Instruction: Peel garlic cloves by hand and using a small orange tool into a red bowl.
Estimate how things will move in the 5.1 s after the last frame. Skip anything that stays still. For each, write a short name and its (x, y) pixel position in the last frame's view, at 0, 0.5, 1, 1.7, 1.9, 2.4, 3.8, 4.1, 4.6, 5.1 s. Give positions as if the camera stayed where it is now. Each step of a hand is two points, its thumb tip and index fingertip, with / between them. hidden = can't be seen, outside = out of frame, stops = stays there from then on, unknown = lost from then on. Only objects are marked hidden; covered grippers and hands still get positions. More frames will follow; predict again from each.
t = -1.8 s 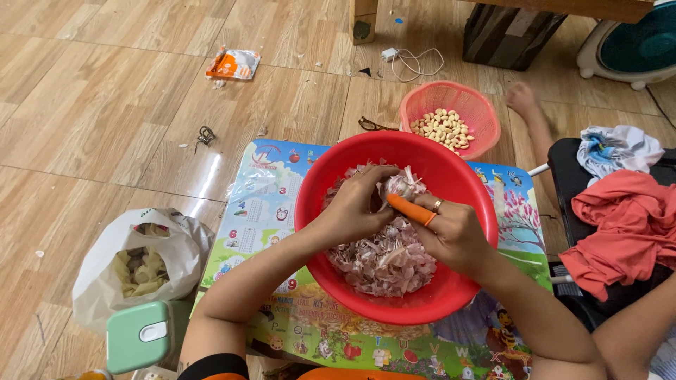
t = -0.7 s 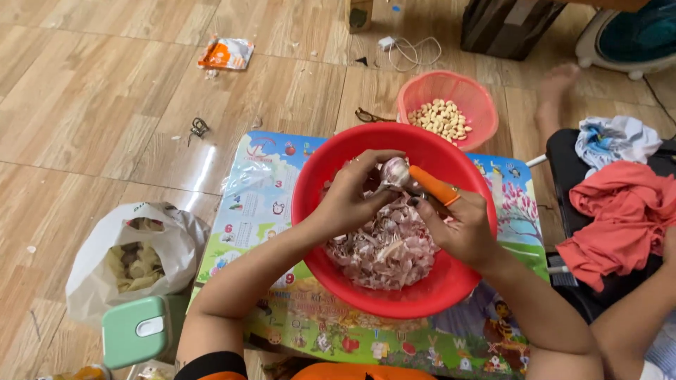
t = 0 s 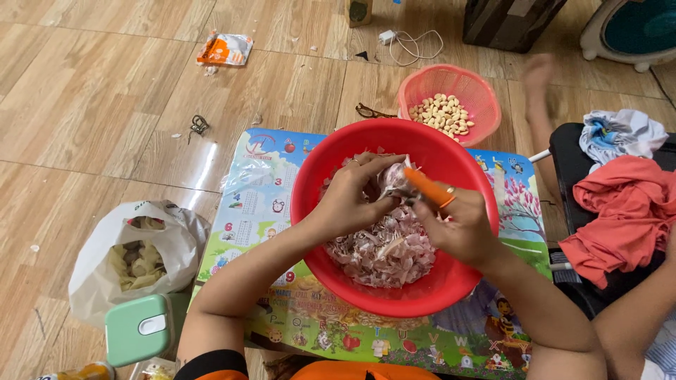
small peeling knife: (412, 192) (421, 187) (428, 182) (422, 183) (419, 180) (418, 181) (417, 187) (415, 188) stops
left hand: (396, 198)/(402, 157) (387, 199)/(398, 155) (390, 193)/(388, 149) (397, 190)/(395, 155) (397, 190)/(396, 155) (398, 189)/(395, 154) (396, 192)/(401, 150) (393, 197)/(404, 153) (395, 198)/(404, 163) (396, 200)/(404, 164)
right hand: (415, 199)/(408, 183) (406, 202)/(406, 203) (433, 184)/(430, 172) (427, 190)/(432, 179) (427, 189)/(424, 174) (422, 190)/(422, 175) (416, 198)/(419, 172) (412, 199)/(415, 171) stops

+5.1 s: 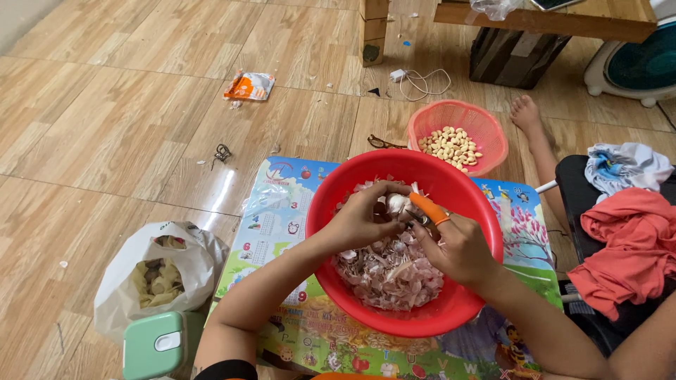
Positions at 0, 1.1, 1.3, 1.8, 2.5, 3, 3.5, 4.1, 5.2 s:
small peeling knife: (417, 215) (416, 219) (416, 220) (415, 219) (415, 218) (415, 218) (415, 220) (418, 228) (420, 231)
left hand: (403, 224)/(410, 191) (403, 226)/(409, 193) (403, 225)/(409, 193) (401, 225)/(408, 192) (399, 223)/(406, 190) (401, 223)/(408, 190) (401, 227)/(409, 194) (401, 234)/(408, 204) (404, 232)/(410, 207)
right hand: (416, 225)/(416, 200) (411, 224)/(427, 228) (414, 226)/(427, 227) (411, 226)/(427, 231) (411, 226)/(418, 212) (412, 225)/(420, 218) (412, 226)/(418, 213) (414, 234)/(413, 210) (411, 237)/(416, 216)

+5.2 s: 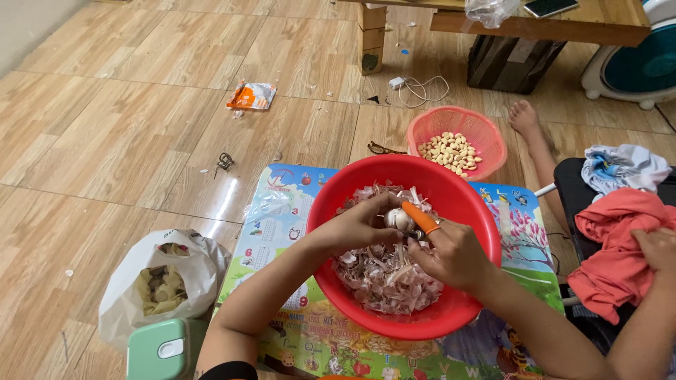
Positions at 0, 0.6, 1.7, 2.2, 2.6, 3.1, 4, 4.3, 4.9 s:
garlic bulb: (399, 220) (397, 214) (400, 230) (400, 234) (402, 225) (406, 223) (415, 237) (412, 239) (415, 245)
small peeling knife: (417, 234) (419, 230) (418, 247) (420, 243) (422, 241) (422, 244) (425, 257) (424, 258) (431, 266)
left hand: (402, 235)/(408, 211) (405, 222)/(409, 206) (408, 243)/(404, 218) (406, 248)/(408, 225) (405, 234)/(410, 212) (401, 227)/(422, 206) (408, 242)/(426, 229) (404, 246)/(417, 238) (398, 251)/(421, 242)
right hand: (409, 240)/(413, 220) (406, 230)/(410, 218) (410, 245)/(407, 211) (409, 252)/(411, 220) (399, 245)/(407, 217) (397, 267)/(407, 214) (394, 252)/(414, 223) (396, 252)/(411, 225) (399, 255)/(409, 235)

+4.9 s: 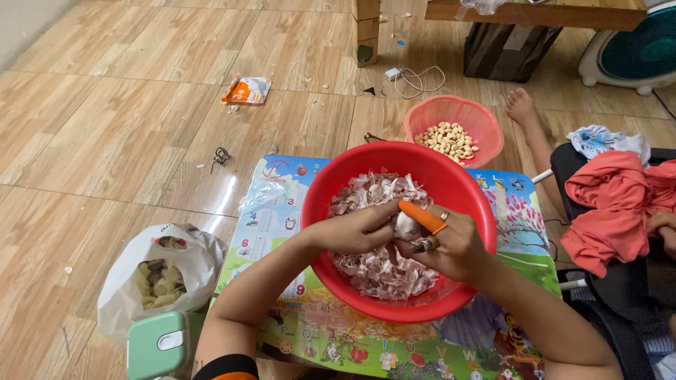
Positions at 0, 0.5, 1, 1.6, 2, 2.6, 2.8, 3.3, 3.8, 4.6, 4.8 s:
garlic bulb: (410, 225) (416, 231) (413, 224) (409, 212) (395, 213) (377, 219) stops
small peeling knife: (426, 244) (440, 242) (437, 236) (428, 230) (425, 231) (422, 232) (432, 223) (422, 210) (420, 209) (425, 200) (423, 198)
left hand: (392, 233)/(416, 223) (403, 232)/(422, 225) (390, 222)/(416, 219) (393, 203)/(405, 198) (392, 196)/(400, 204) (394, 192)/(398, 201) (395, 192)/(399, 205) (399, 195)/(401, 200) (398, 199)/(400, 198) (397, 190)/(400, 200) (398, 192)/(402, 198)
right hand: (393, 234)/(402, 213) (408, 242)/(409, 212) (403, 236)/(403, 205) (399, 225)/(403, 194) (395, 226)/(400, 205) (396, 221)/(402, 214) (404, 217)/(404, 204) (408, 209)/(407, 190) (405, 209)/(405, 192) (414, 200)/(408, 181) (413, 200)/(406, 178)

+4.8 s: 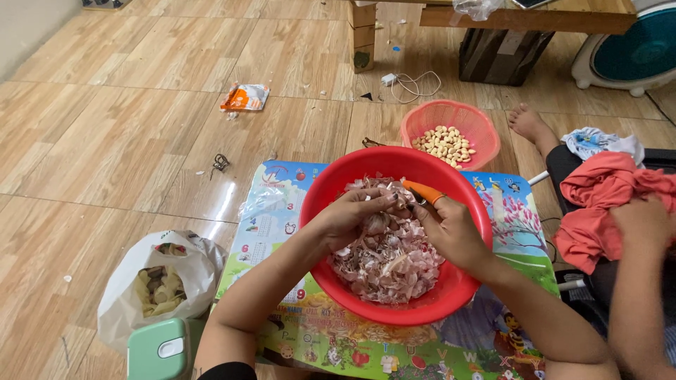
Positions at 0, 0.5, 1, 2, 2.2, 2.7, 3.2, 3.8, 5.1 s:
small peeling knife: (420, 203) (415, 204) (407, 206) (404, 208) (405, 209) (404, 208) (404, 212) (404, 216) (407, 210)
right hand: (410, 204)/(403, 183) (411, 205)/(402, 188) (406, 209)/(396, 201) (404, 208)/(401, 214) (402, 208)/(401, 215) (405, 212)/(399, 208) (408, 211)/(401, 212) (406, 216)/(400, 213) (409, 212)/(404, 208)

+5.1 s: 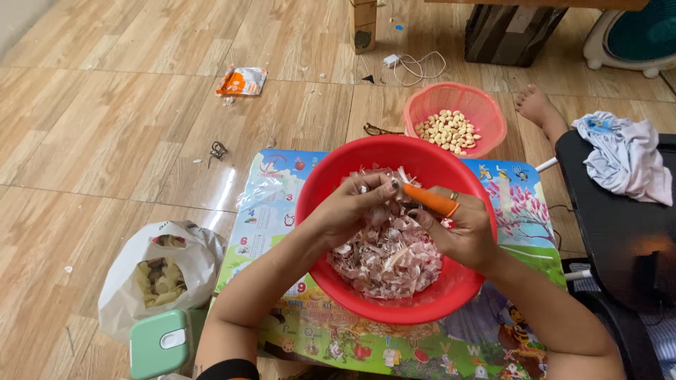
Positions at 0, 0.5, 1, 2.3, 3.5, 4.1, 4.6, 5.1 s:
left hand: (394, 184)/(395, 193) (395, 187)/(397, 194) (398, 191)/(402, 196) (398, 196)/(410, 185) stops

